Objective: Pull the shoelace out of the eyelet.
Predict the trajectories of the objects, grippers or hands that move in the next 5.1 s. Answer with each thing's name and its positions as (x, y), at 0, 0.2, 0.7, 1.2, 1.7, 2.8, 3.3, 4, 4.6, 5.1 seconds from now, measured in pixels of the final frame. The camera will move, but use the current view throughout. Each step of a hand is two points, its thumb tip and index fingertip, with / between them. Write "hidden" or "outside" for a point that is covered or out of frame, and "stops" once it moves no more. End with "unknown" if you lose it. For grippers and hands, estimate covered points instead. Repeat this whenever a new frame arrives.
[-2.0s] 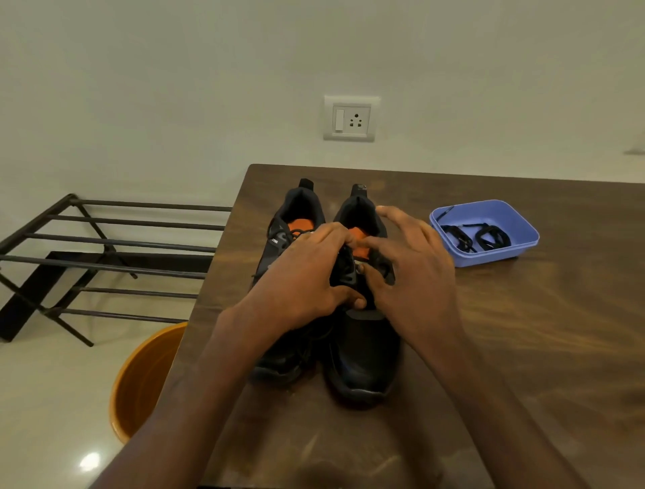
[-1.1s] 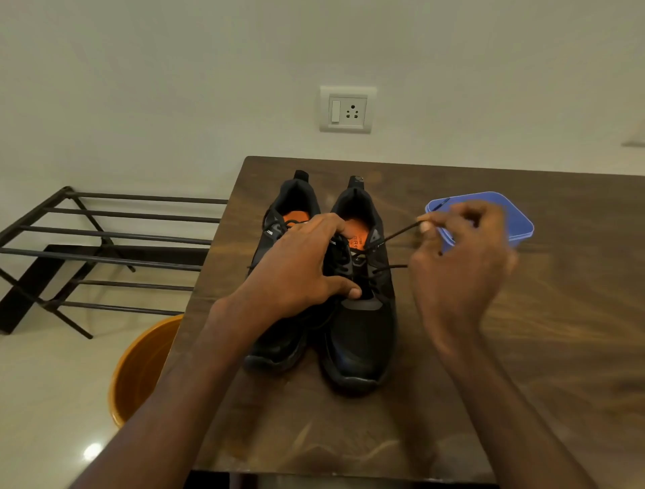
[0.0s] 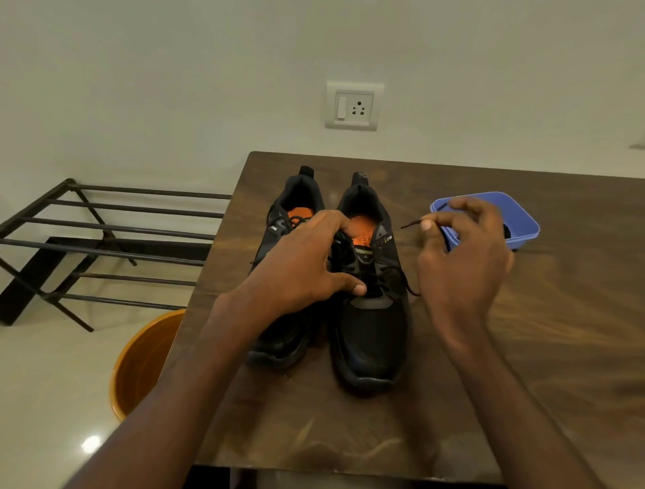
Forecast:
black shoelace: (413, 252) (413, 269) (385, 269) (384, 259) (373, 249) (330, 243) (355, 254) (360, 246) (366, 265) (363, 261)
left hand: (366, 287)/(359, 231) (373, 283)/(375, 234) (380, 277)/(379, 270) (388, 262)/(387, 245) (373, 251)/(373, 233) (305, 189)/(324, 189) (340, 234)/(345, 233) (355, 232)/(356, 241) (373, 308)/(372, 221) (373, 308)/(367, 220)
right hand: (432, 222)/(430, 219) (433, 243)/(427, 240) (373, 302)/(370, 228) (368, 296)/(372, 225) (354, 303)/(371, 226) (357, 303)/(371, 226) (353, 301)/(374, 223) (354, 286)/(367, 231) (367, 259)/(363, 261) (368, 263)/(365, 257)

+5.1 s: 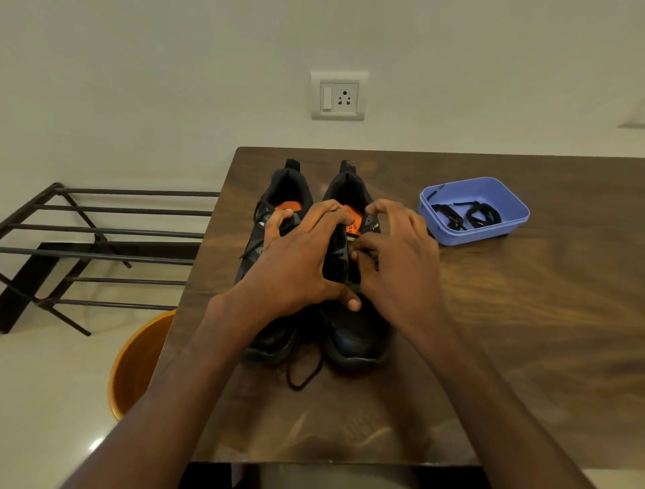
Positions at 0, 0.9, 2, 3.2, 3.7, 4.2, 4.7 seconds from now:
black shoelace: (352, 253) (351, 252) (357, 250) (352, 252) (382, 249) (360, 258) (362, 260)
left hand: (362, 300)/(354, 211) (362, 303)/(353, 214) (362, 303)/(356, 216) (360, 299)/(353, 215) (365, 270)/(365, 264) (349, 254)/(357, 257) (355, 263)/(354, 270)
right hand: (356, 254)/(353, 249) (358, 261)/(349, 248) (364, 250)/(358, 226) (360, 256)/(355, 248) (398, 257)/(392, 217) (352, 293)/(354, 225) (339, 311)/(352, 220)

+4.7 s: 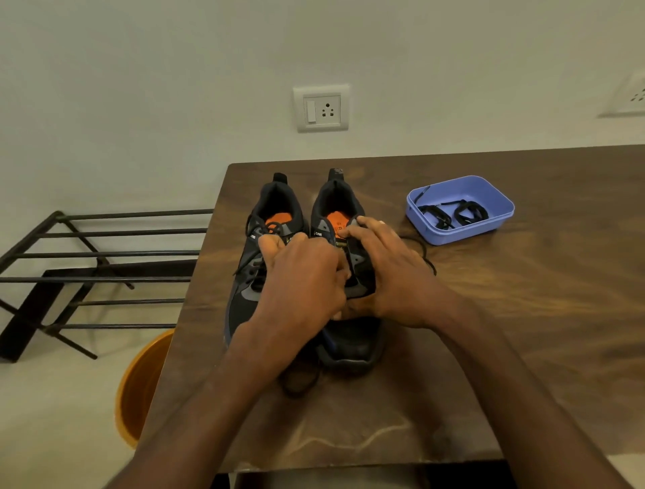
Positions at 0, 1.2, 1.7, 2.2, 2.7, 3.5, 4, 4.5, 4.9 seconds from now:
black shoelace: (351, 264) (344, 266) (347, 266) (307, 272) (309, 262) (312, 256) (333, 261) (335, 270) (338, 271)
left hand: (344, 268)/(344, 275) (334, 260)/(337, 263) (350, 271)/(345, 263) (300, 202)/(307, 209) (295, 201)/(311, 208) (286, 212)/(305, 217) (318, 241)/(327, 237) (322, 238)/(313, 241) (336, 313)/(346, 233)
right hand: (331, 315)/(339, 226) (329, 314)/(339, 223) (329, 312)/(341, 222) (330, 313)/(340, 223) (330, 313)/(338, 223) (330, 314)/(338, 223) (329, 314)/(338, 227) (338, 271)/(339, 258) (343, 265)/(342, 264)

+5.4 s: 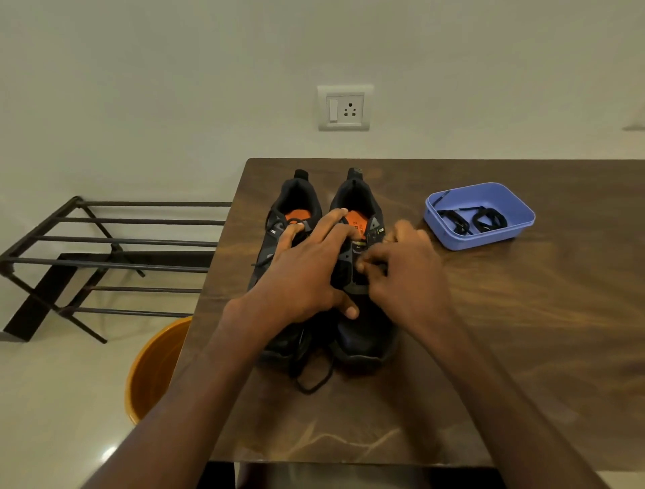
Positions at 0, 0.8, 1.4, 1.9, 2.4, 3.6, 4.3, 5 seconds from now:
black shoelace: (358, 266) (369, 257) (356, 267) (357, 267) (385, 257) (396, 279) (400, 274) (407, 271)
black shoe with orange tongue: (360, 276) (360, 276) (360, 276) (360, 276) (379, 266) (365, 272) stops
left hand: (358, 310)/(360, 226) (361, 311)/(358, 221) (359, 309)/(357, 220) (358, 310)/(356, 224) (396, 300)/(371, 226) stops
right hand: (362, 261)/(361, 255) (377, 256)/(369, 239) (359, 274)/(351, 260) (358, 271)/(351, 258) (395, 246)/(391, 248) (392, 277)/(392, 282) (386, 279)/(388, 277) (384, 277)/(391, 280)

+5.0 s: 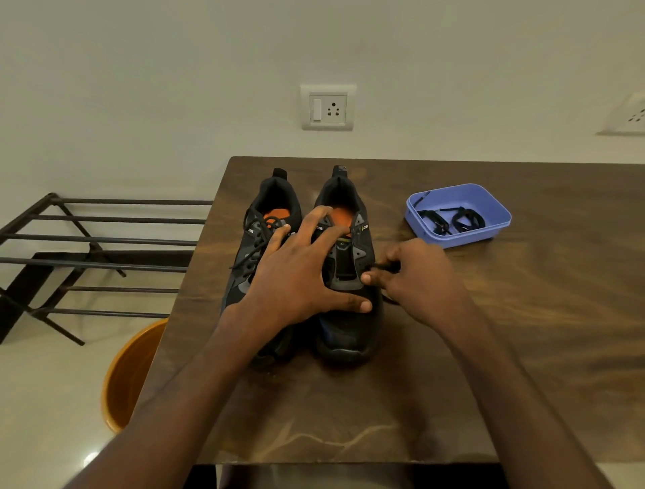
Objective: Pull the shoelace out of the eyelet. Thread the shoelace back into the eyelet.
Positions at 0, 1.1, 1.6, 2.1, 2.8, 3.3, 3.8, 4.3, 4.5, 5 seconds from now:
black shoelace: (384, 270) (425, 225) (386, 268) (405, 259) (409, 280) (398, 255) (215, 238) (125, 346) (142, 404) hidden
black shoe with orange tongue: (347, 272) (347, 272) (347, 272) (347, 272) (347, 272) (347, 272) (347, 272) (347, 272) (347, 272) (334, 267)
left hand: (371, 301)/(349, 219) (370, 303)/(347, 217) (370, 302)/(348, 219) (370, 303)/(350, 219) (372, 302)/(347, 218) (366, 252)/(343, 200) (205, 266)/(221, 252) (113, 352)/(114, 353) (123, 358)/(120, 348) (271, 253)/(244, 223)
right hand: (362, 275)/(369, 279) (452, 194)/(443, 194) (367, 272)/(367, 277) (390, 249)/(389, 246) (414, 294)/(413, 289) (401, 253)/(396, 246) (219, 237)/(222, 235) (109, 353)/(114, 343) (116, 343)/(114, 338) (307, 257)/(319, 219)

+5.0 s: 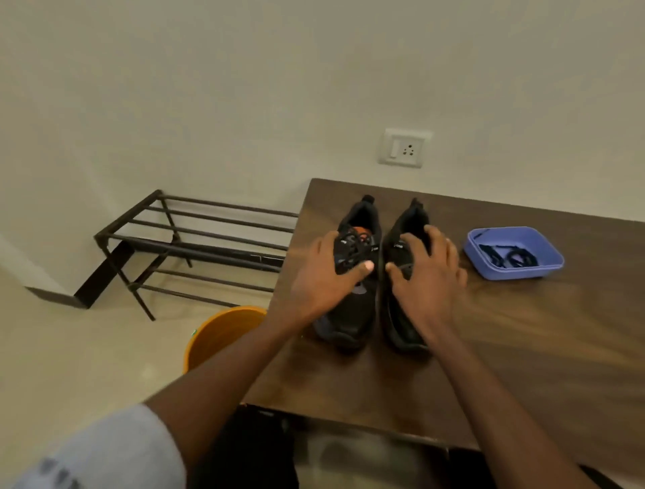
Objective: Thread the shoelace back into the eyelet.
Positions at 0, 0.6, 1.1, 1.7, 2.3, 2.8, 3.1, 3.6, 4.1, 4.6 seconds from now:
black shoelace: (359, 252) (359, 252) (376, 248) (363, 259) (368, 257) (373, 258) (372, 261) (373, 256) (370, 255) (364, 258)
black shoe with orange tongue: (409, 280) (436, 293) (444, 295) stops
left hand: (374, 260)/(347, 234) (367, 250)/(357, 246) (378, 240)/(379, 227) (327, 225)/(338, 230) (360, 246)/(356, 244) (344, 254)/(350, 238) (334, 239)/(347, 236) (359, 240)/(365, 235) (355, 236)/(366, 240) (331, 202)/(344, 237)
right hand: (393, 268)/(406, 239) (418, 264)/(422, 252) (389, 233)/(390, 216) (392, 260)/(387, 257) (379, 254)/(383, 243) (413, 261)/(413, 234) (393, 248)/(392, 237) (371, 263)/(376, 235) (366, 265)/(374, 237) (367, 263)/(374, 251)

